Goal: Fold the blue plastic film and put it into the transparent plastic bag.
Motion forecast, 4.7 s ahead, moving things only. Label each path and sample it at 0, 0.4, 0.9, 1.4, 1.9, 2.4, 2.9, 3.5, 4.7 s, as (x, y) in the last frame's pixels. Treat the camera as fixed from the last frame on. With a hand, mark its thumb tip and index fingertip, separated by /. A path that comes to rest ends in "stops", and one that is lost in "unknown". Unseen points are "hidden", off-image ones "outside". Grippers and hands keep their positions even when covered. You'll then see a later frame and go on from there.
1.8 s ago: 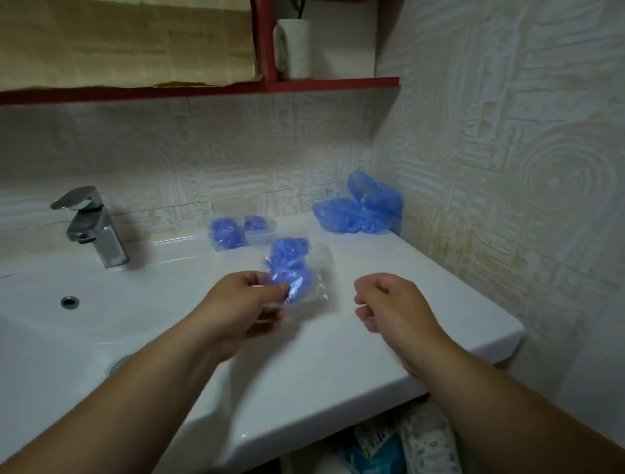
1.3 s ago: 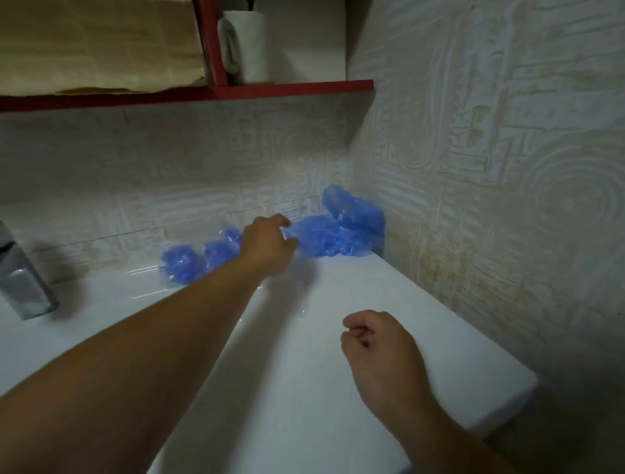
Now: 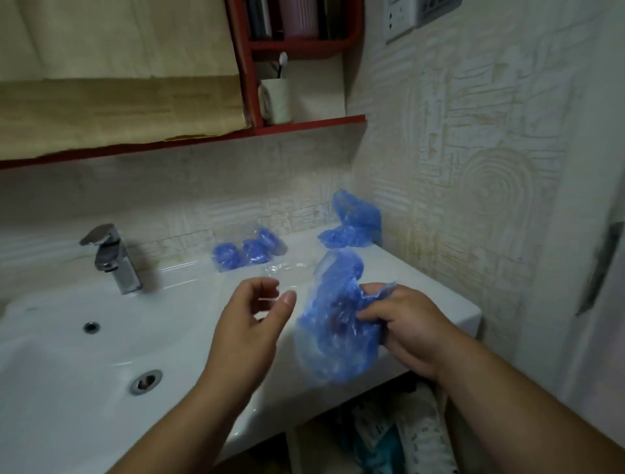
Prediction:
blue plastic film: (338, 321) (310, 336) (322, 368) (323, 362) (314, 366) (324, 366) (318, 348) (308, 365) (314, 346)
left hand: (296, 292)/(286, 285) (258, 286)/(268, 288) (288, 294)/(304, 294) (276, 280)/(286, 287) (284, 295)/(294, 299) (284, 299)/(295, 306) (273, 299)/(268, 300) (302, 285)/(295, 276) (279, 367)/(296, 364)
right hand: (356, 318)/(335, 304) (347, 345)/(335, 336) (333, 340)/(328, 336) (332, 324)/(334, 321) (332, 348)/(330, 341) (331, 346)/(333, 340) (329, 348)/(338, 343) (321, 344)/(314, 338) (361, 372)/(328, 332)

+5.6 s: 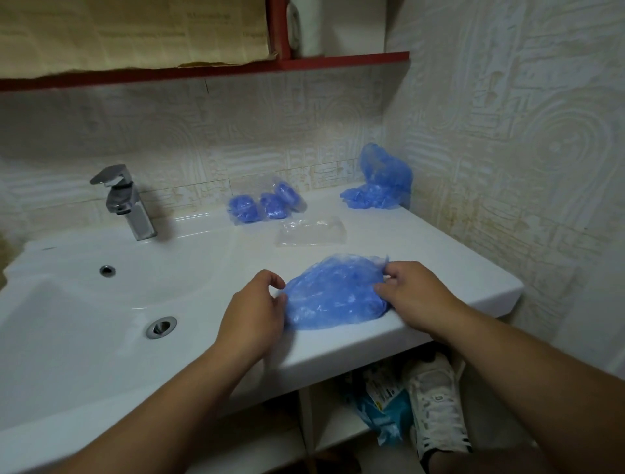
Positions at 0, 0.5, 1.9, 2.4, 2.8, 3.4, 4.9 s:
blue plastic film: (335, 293) (346, 300) (336, 307) (337, 307) (345, 310) (355, 302) (366, 286)
left hand: (281, 289)/(283, 284) (310, 286)/(324, 271) (331, 310)/(323, 275) (333, 310)/(320, 275) (352, 356)/(342, 289) (336, 324)/(336, 304) (344, 322)/(338, 282)
right hand: (375, 285)/(370, 283) (380, 274)/(372, 261) (335, 292)/(340, 262) (347, 302)/(345, 272) (349, 314)/(358, 270) (388, 301)/(374, 292) (321, 322)/(319, 282)

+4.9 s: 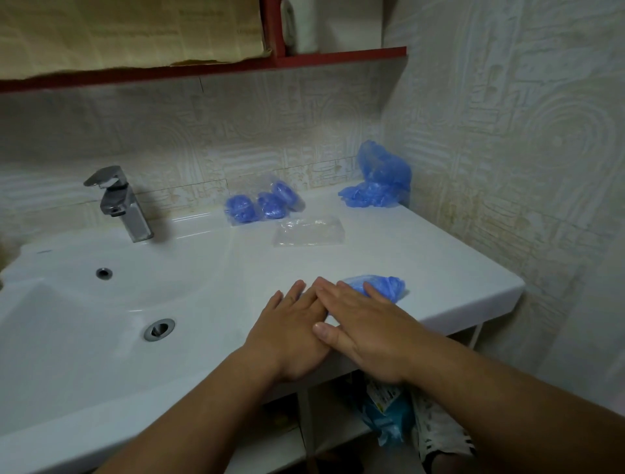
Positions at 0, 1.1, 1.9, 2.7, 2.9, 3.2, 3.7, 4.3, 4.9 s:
blue plastic film: (363, 286) (354, 310) (336, 307) (352, 302) (347, 303) (370, 293) (336, 305) (340, 313) (348, 293)
left hand: (342, 323)/(335, 282) (347, 324)/(346, 303) (291, 297)/(290, 301) (349, 356)/(343, 288) (342, 372)/(335, 291) (342, 370)/(335, 290) (333, 345)/(317, 290) (330, 318)/(349, 303) (353, 316)/(351, 299)
right hand: (317, 325)/(316, 282) (369, 314)/(352, 289) (363, 282)/(364, 287) (358, 283)/(364, 284) (362, 277)/(365, 278) (313, 347)/(319, 290) (339, 325)/(347, 284) (366, 294)/(343, 267) (348, 337)/(351, 338)

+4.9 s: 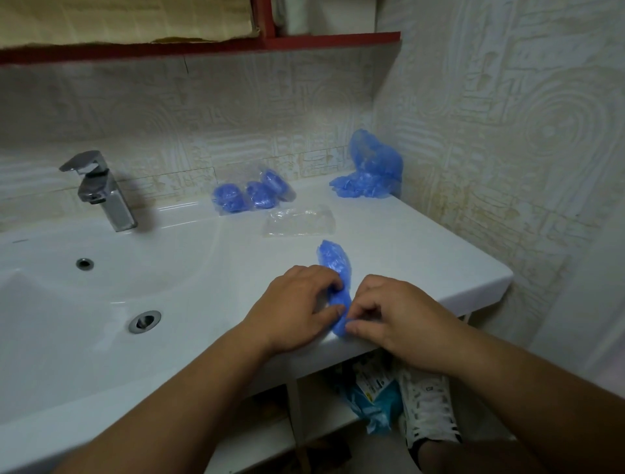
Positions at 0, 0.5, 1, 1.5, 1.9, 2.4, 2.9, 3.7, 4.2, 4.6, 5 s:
blue plastic film: (338, 283) (339, 283) (339, 278) (337, 276) (337, 273) (337, 278) (336, 276) (336, 292) (340, 300) (335, 300) (335, 298)
left hand: (343, 306)/(341, 289) (341, 313)/(342, 289) (334, 284)/(342, 290) (337, 297)/(341, 289) (338, 293)/(346, 295) (335, 299)/(339, 292) (328, 298)/(338, 291) (334, 298)/(337, 288) (333, 301)/(338, 307) (333, 301)/(328, 295) (333, 313)/(339, 306)
right hand: (338, 328)/(341, 329) (339, 320)/(348, 314) (344, 299)/(345, 308) (338, 313)/(333, 302) (340, 299)/(343, 310) (340, 291)/(343, 291) (340, 296)/(334, 296) (341, 304)/(332, 297) (343, 298)/(346, 313) (340, 292)/(338, 292) (337, 296)/(337, 300)

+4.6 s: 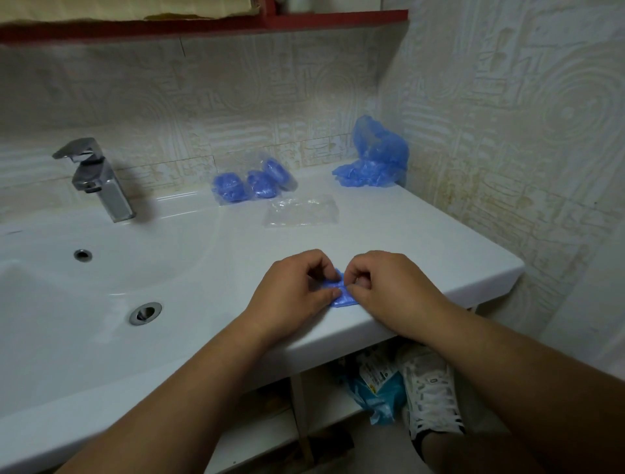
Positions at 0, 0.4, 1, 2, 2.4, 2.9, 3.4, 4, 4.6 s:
blue plastic film: (340, 291) (340, 290) (337, 296) (320, 287) (350, 261) (351, 285) (344, 289) (344, 298) (328, 293)
transparent plastic bag: (302, 211) (302, 211) (302, 211) (308, 206) (321, 234) (306, 265) (304, 271) (289, 260) (316, 259)
left hand: (337, 293)/(333, 286) (339, 305)/(344, 298) (333, 298)/(331, 290) (308, 233)/(302, 218) (306, 249)/(297, 236) (323, 285)/(289, 241) (304, 271)/(298, 250) (321, 290)/(306, 282) (309, 266)/(313, 281)
right hand: (345, 283)/(343, 284) (342, 288)/(342, 292) (334, 289)/(332, 289) (318, 284)/(316, 281) (353, 250)/(352, 257) (357, 274)/(352, 288) (348, 277)/(344, 285) (348, 284)/(344, 290) (331, 280)/(318, 271)

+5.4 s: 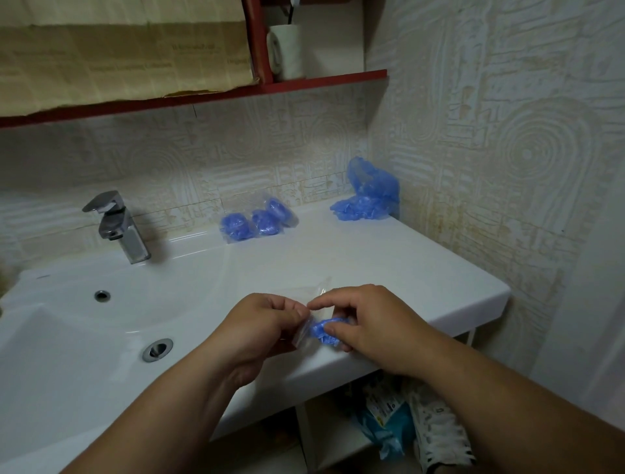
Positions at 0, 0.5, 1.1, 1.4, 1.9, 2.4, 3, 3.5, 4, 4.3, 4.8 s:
blue plastic film: (327, 331) (328, 338) (329, 333) (334, 320) (319, 307) (305, 315) (304, 295) (259, 258) stops
transparent plastic bag: (306, 308) (305, 314) (301, 292) (285, 292) (293, 292) (310, 300) (320, 285) (266, 252) stops
blue plastic film: (374, 180) (374, 180) (374, 180) (374, 180) (374, 180) (374, 180) (374, 180) (374, 180) (366, 177) (359, 205) (382, 186)
blue plastic film: (359, 208) (359, 208) (359, 208) (359, 208) (359, 208) (359, 208) (359, 208) (359, 208) (359, 208) (335, 224) (335, 255)
left hand: (302, 313)/(311, 323) (305, 320)/(295, 309) (309, 316)/(307, 310) (331, 327)/(329, 315) (313, 309)/(310, 300) (329, 321)/(338, 302) (319, 299)/(311, 263) (348, 231)/(331, 200) (364, 250)/(352, 236) (353, 246)/(337, 236) (307, 264)/(297, 253)
right hand: (321, 323)/(304, 301) (321, 330)/(309, 310) (333, 323)/(323, 305) (335, 311)/(333, 304) (337, 313)/(310, 294) (328, 344)/(304, 305) (320, 302)/(308, 274) (374, 248)/(372, 232) (379, 201)/(374, 198) (364, 255)/(359, 244) (393, 214)/(387, 211)

